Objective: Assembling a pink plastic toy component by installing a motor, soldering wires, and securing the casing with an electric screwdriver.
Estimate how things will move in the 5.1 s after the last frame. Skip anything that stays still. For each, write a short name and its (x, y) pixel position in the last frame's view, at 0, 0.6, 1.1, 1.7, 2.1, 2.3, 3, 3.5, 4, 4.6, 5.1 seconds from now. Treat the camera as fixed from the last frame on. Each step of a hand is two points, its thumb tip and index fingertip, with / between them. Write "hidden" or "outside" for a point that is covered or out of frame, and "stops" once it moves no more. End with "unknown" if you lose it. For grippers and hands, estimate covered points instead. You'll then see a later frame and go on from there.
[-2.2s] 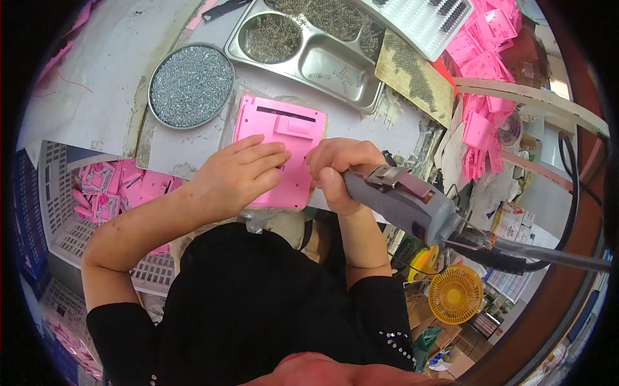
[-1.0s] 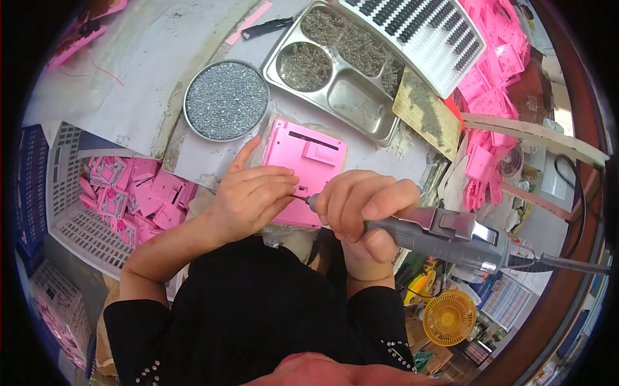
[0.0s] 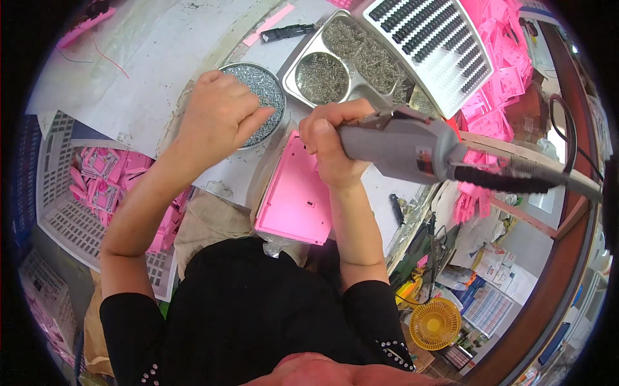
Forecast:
grey electric screwdriver: (392, 145) (422, 200) (393, 239) (347, 260) (388, 289) (391, 297) (321, 304) (438, 261) (433, 230) (431, 228) (419, 279)
left hand: (263, 112)/(244, 114) (271, 168)/(274, 163) (250, 125)/(250, 120) (260, 128)/(253, 124) (265, 223)/(268, 217) (262, 227)/(265, 221) (263, 210)/(284, 201) (300, 208)/(323, 201) (300, 207)/(321, 199) (305, 210)/(321, 201) (305, 207)/(325, 199)
right hand: (312, 120)/(328, 122) (346, 183)/(357, 157) (325, 232)/(325, 206) (266, 231)/(279, 223) (327, 300)/(333, 270) (314, 297)/(325, 275) (254, 263)/(265, 258) (413, 249)/(418, 226) (385, 200)/(394, 185) (389, 203)/(397, 184) (357, 257)/(367, 240)

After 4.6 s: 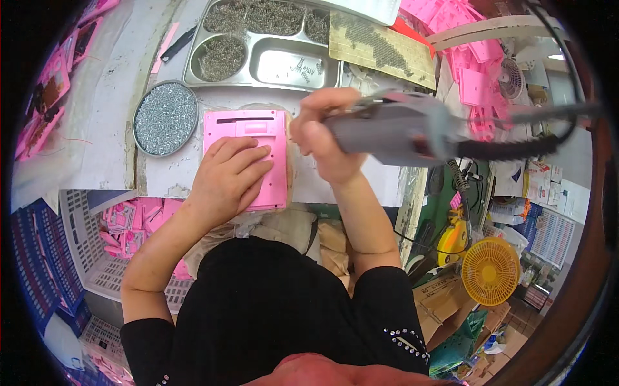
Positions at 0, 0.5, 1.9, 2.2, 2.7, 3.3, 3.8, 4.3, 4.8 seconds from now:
grey electric screwdriver: (387, 133) (391, 211) (434, 132) (446, 91) (431, 65) outside stops
closed pink toy casing: (246, 159) (246, 159) (247, 162) (155, 226) hidden hidden hidden hidden hidden
open pink toy casing with circuit board: hidden hidden hidden hidden hidden (94, 32) (248, 167) (242, 159) (244, 157)
left hand: (257, 178)/(267, 162) (257, 176)/(271, 159) (256, 138)/(253, 117) (143, 217)/(129, 199) (87, 144)/(84, 149) (86, 92)/(82, 90) (216, 219)/(219, 214) (241, 215)/(240, 200) (251, 211)/(252, 193)
right hand: (300, 125)/(306, 100) (301, 207)/(308, 181) (348, 134)/(360, 95) (381, 94)/(410, 64) (359, 76)/(408, 37) (286, 124)/(259, 131) (275, 149)/(292, 155) (290, 191)/(291, 164) (271, 153)/(278, 149)

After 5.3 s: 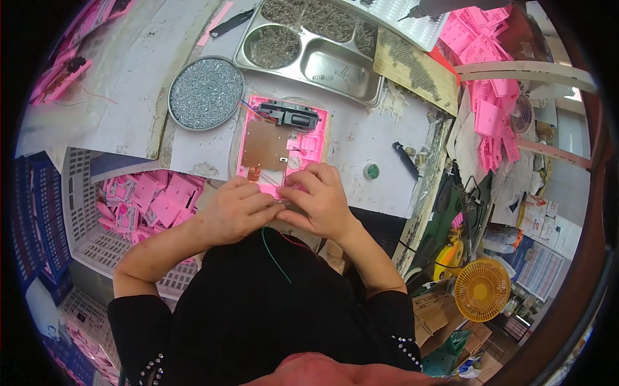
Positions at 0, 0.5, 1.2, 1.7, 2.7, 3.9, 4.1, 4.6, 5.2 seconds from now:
white plastic plunger: hidden hidden hidden hidden hidden (424, 141) (394, 141) (323, 163) (348, 178)
small metal spring: hidden hidden hidden hidden hidden hidden (319, 46) (299, 157) (328, 176)
left hand: (264, 219)/(279, 207) (241, 223)/(235, 220) (242, 205)/(243, 197) (241, 210)/(243, 200) (240, 205)/(241, 195) (322, 72)/(323, 67) (317, 50)/(316, 46) (286, 153)/(287, 146) (288, 156)/(289, 146)
right hand: (281, 217)/(278, 184) (248, 199)/(248, 182) (405, 54)/(408, 53) (402, 7)/(404, 4) (295, 192)/(298, 184) (417, 140)/(421, 136) (390, 149)/(396, 139) (318, 176)/(331, 158) (345, 189)/(348, 171)

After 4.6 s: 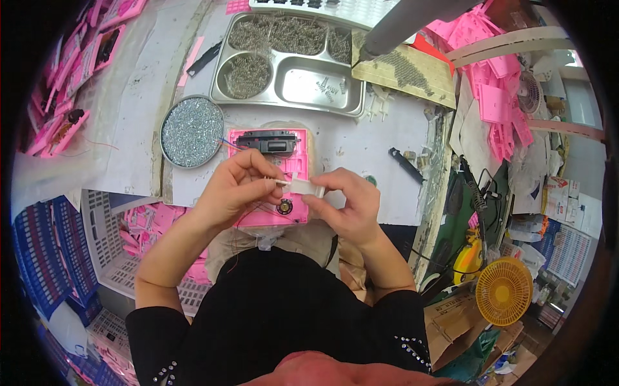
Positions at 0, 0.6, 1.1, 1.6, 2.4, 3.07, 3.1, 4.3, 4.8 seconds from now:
white plastic plunger: (304, 187) (338, 196) (341, 200) (341, 200) (329, 196) (290, 188) stops
small metal spring: (283, 182) (320, 195) (322, 196) (321, 196) (310, 192) (276, 188) (275, 187) hidden hidden
left hand: (270, 180)/(271, 173) (277, 181)/(276, 171) (290, 178)/(290, 173) (278, 197)/(280, 189) (273, 181)/(271, 175) (261, 189)/(263, 165) (260, 189)/(262, 164) (269, 169)/(269, 163) (259, 177)/(258, 172)
right hand: (304, 199)/(314, 180) (339, 206)/(340, 187) (342, 208)/(343, 191) (341, 209)/(344, 193) (332, 205)/(337, 189) (301, 197)/(303, 186) (299, 198)/(302, 186) (300, 159)/(303, 151) (286, 169)/(287, 166)

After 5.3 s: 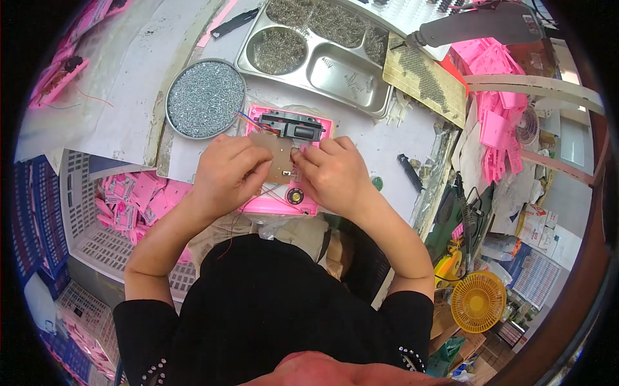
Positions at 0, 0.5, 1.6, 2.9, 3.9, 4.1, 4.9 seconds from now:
left hand: (265, 163)/(265, 158) (283, 163)/(284, 156) (273, 167)/(272, 162) (274, 169)/(273, 163) (284, 174)/(291, 155) (281, 176)/(289, 158) (277, 179)/(289, 153)
right hand: (304, 173)/(295, 154) (307, 166)/(306, 155) (303, 162)/(299, 152) (306, 170)/(299, 154) (314, 163)/(303, 152) (381, 174)/(375, 158) (391, 199)/(391, 189)

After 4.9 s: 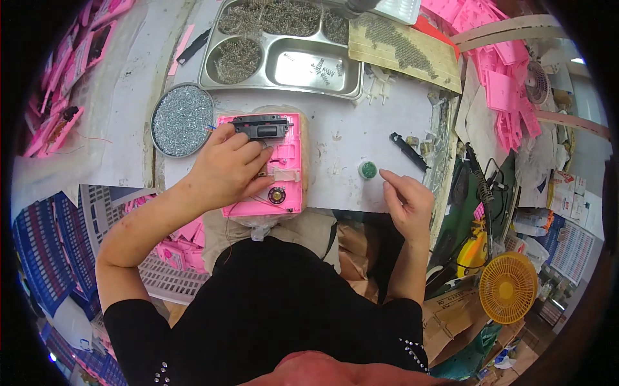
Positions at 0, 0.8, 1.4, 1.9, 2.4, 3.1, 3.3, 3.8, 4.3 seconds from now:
small silver motor: (426, 148) (426, 148) (417, 124) (305, 222) (380, 190) (385, 174) (378, 170) (383, 170) (315, 200)
left hand: (262, 181)/(268, 154) (233, 183)/(237, 178) (231, 178)/(233, 170) (300, 230)/(295, 218) (374, 68)/(372, 65) (388, 50)/(386, 47) (380, 111)/(383, 105) (296, 207)/(303, 202) (302, 212)/(302, 186)
right hand: (386, 184)/(384, 172) (424, 164)/(425, 157) (414, 133)/(417, 122) (308, 231)/(303, 210) (379, 206)/(372, 168) (378, 185)/(383, 164) (373, 180)/(378, 160) (376, 180)/(379, 157) (327, 210)/(306, 184)

